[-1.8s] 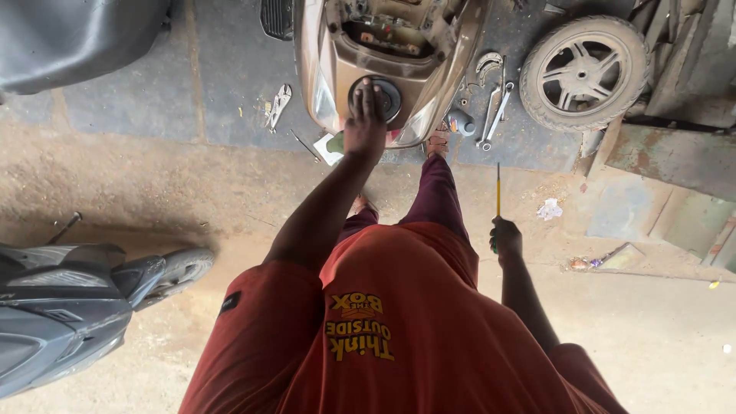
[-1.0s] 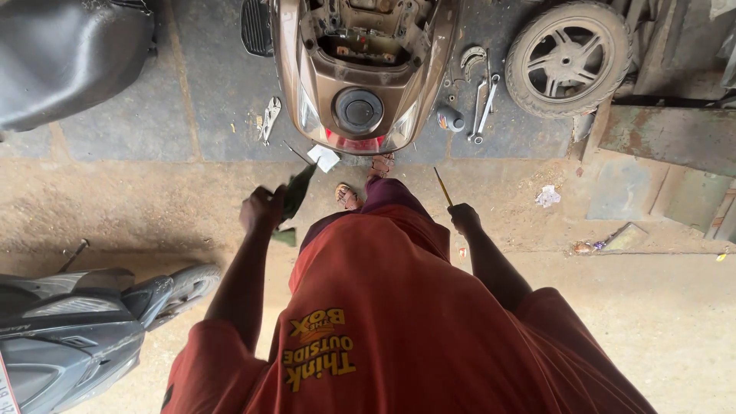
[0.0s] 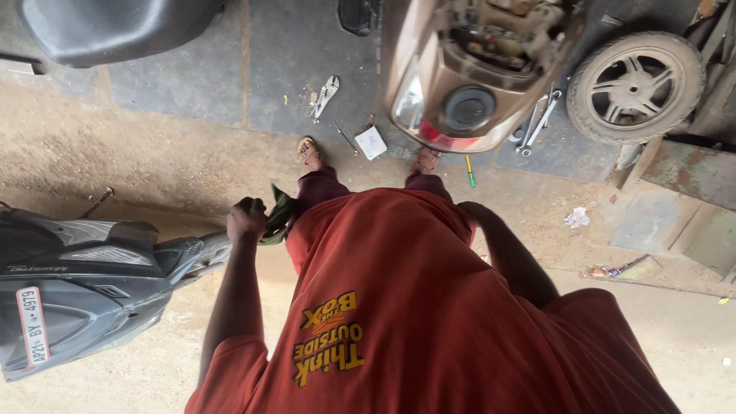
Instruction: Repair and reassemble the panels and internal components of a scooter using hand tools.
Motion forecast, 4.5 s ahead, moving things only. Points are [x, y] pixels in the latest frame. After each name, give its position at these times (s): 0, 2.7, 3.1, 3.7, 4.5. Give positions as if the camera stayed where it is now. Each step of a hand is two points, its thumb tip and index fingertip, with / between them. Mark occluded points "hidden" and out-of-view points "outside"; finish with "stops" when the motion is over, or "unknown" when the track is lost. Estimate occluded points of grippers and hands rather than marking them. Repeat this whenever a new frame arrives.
dark green cloth rag: [278, 216] hidden hidden [216, 127] [397, 51]
silver U-shaped scooter grab rail: hidden outside outside [235, 146] [455, 75]
right hand: [453, 213]/[453, 215] outside [70, 5]/[83, 4] [270, 152]/[266, 136] [495, 93]/[495, 70]

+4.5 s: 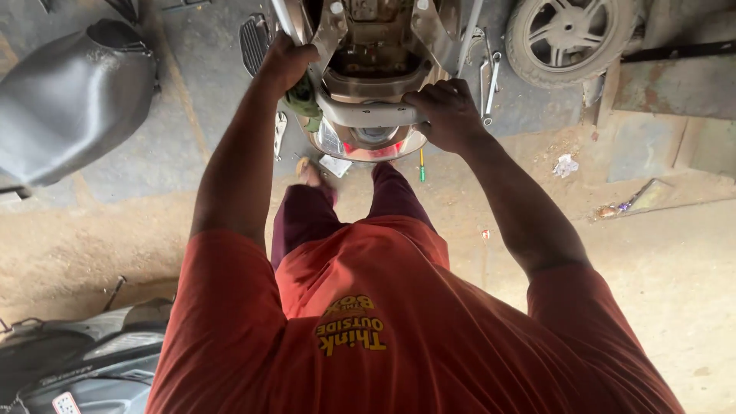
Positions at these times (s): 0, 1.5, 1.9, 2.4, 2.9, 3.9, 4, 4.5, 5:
dark green cloth rag: [304, 103] hidden [321, 122] [284, 96] [282, 94] [282, 104] [284, 104] [286, 105] [323, 117]
silver U-shaped scooter grab rail: [370, 115] [391, 134] [396, 133] [391, 132] [388, 140] [387, 141] [387, 141] stops
left hand: [314, 54]/[308, 35] [336, 64]/[315, 55] [338, 65]/[319, 59] [334, 66]/[315, 61] [331, 71]/[309, 63] [326, 67]/[309, 62] [328, 67]/[310, 62] stops
right hand: [418, 127]/[407, 103] [434, 47]/[435, 39] [425, 44]/[429, 40] [427, 47]/[429, 40] [424, 55]/[426, 47] [423, 49]/[432, 48] [425, 54]/[429, 48] [429, 47]/[436, 51] [382, 56]/[376, 36]

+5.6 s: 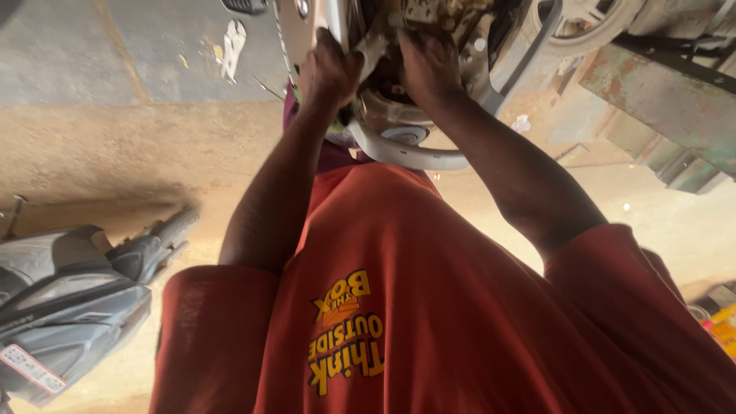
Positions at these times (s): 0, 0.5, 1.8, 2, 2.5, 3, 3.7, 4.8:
dark green cloth rag: [338, 129] [317, 112] [316, 127] [319, 131] [321, 129] [317, 129] stops
silver U-shaped scooter grab rail: [416, 158] [400, 130] [388, 160] [390, 163] [392, 164] [390, 166] [388, 167] [382, 166]
left hand: [350, 59]/[333, 50] [339, 54]/[312, 33] [333, 73]/[311, 58] [335, 74]/[314, 63] [338, 73]/[316, 62] [332, 73]/[312, 63] [332, 70]/[312, 59] [324, 72]/[308, 60]
right hand: [410, 65]/[399, 34] [372, 34]/[392, 40] [376, 69]/[379, 61] [381, 73]/[380, 42] [380, 72]/[382, 63] [376, 75]/[378, 44] [381, 72]/[378, 37] [364, 64]/[369, 29]

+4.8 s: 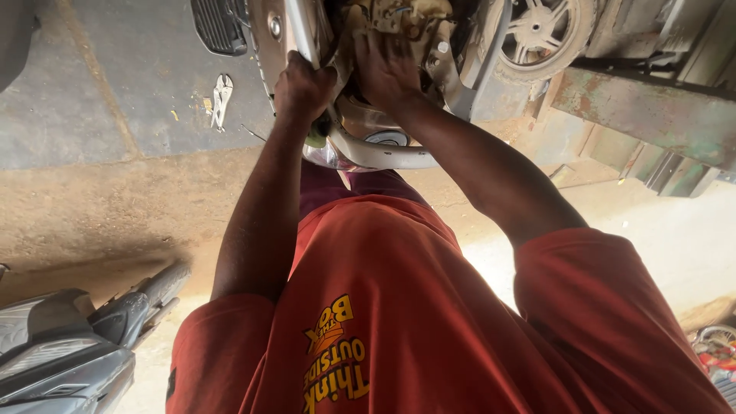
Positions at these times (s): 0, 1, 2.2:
dark green cloth rag: [319, 131] [353, 207] [179, 347]
left hand: [323, 74]/[306, 66] [314, 172]/[335, 168] [143, 352]/[154, 346]
right hand: [362, 64]/[364, 28] [386, 40]/[394, 36] [463, 34]/[473, 25]

